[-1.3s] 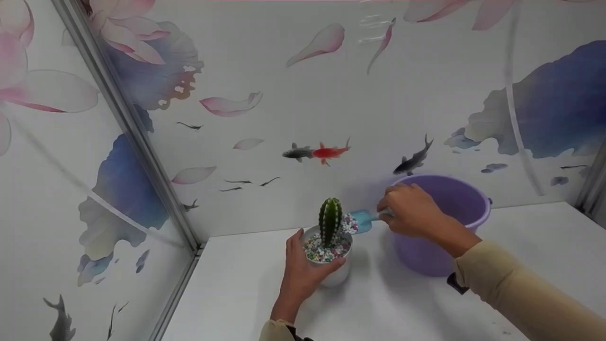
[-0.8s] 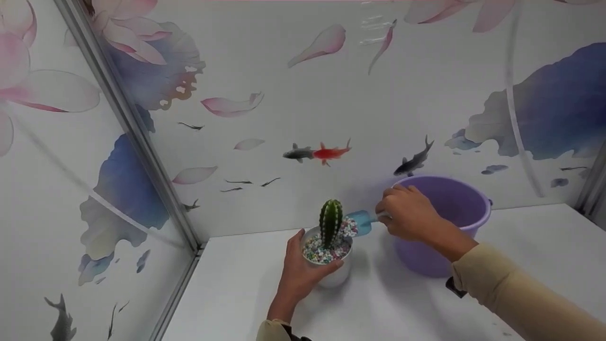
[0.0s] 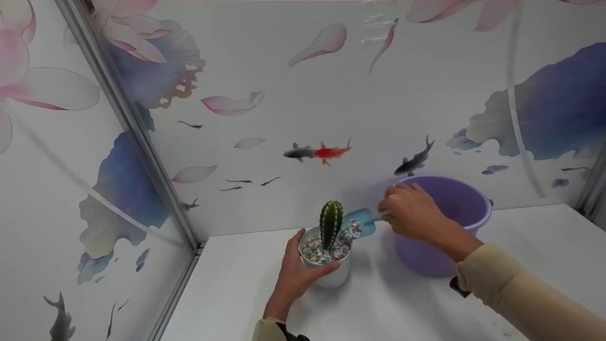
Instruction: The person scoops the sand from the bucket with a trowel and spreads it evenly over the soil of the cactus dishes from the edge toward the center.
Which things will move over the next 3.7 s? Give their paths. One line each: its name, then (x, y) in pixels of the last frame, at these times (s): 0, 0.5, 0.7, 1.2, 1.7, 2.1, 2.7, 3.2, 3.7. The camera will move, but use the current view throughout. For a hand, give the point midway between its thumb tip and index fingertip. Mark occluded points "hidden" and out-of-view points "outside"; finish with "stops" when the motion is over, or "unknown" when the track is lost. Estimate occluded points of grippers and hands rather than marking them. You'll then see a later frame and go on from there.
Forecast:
left hand: (324, 244) (324, 244) (324, 244) (325, 244) (325, 244) (324, 244) (313, 232) (312, 231) unknown

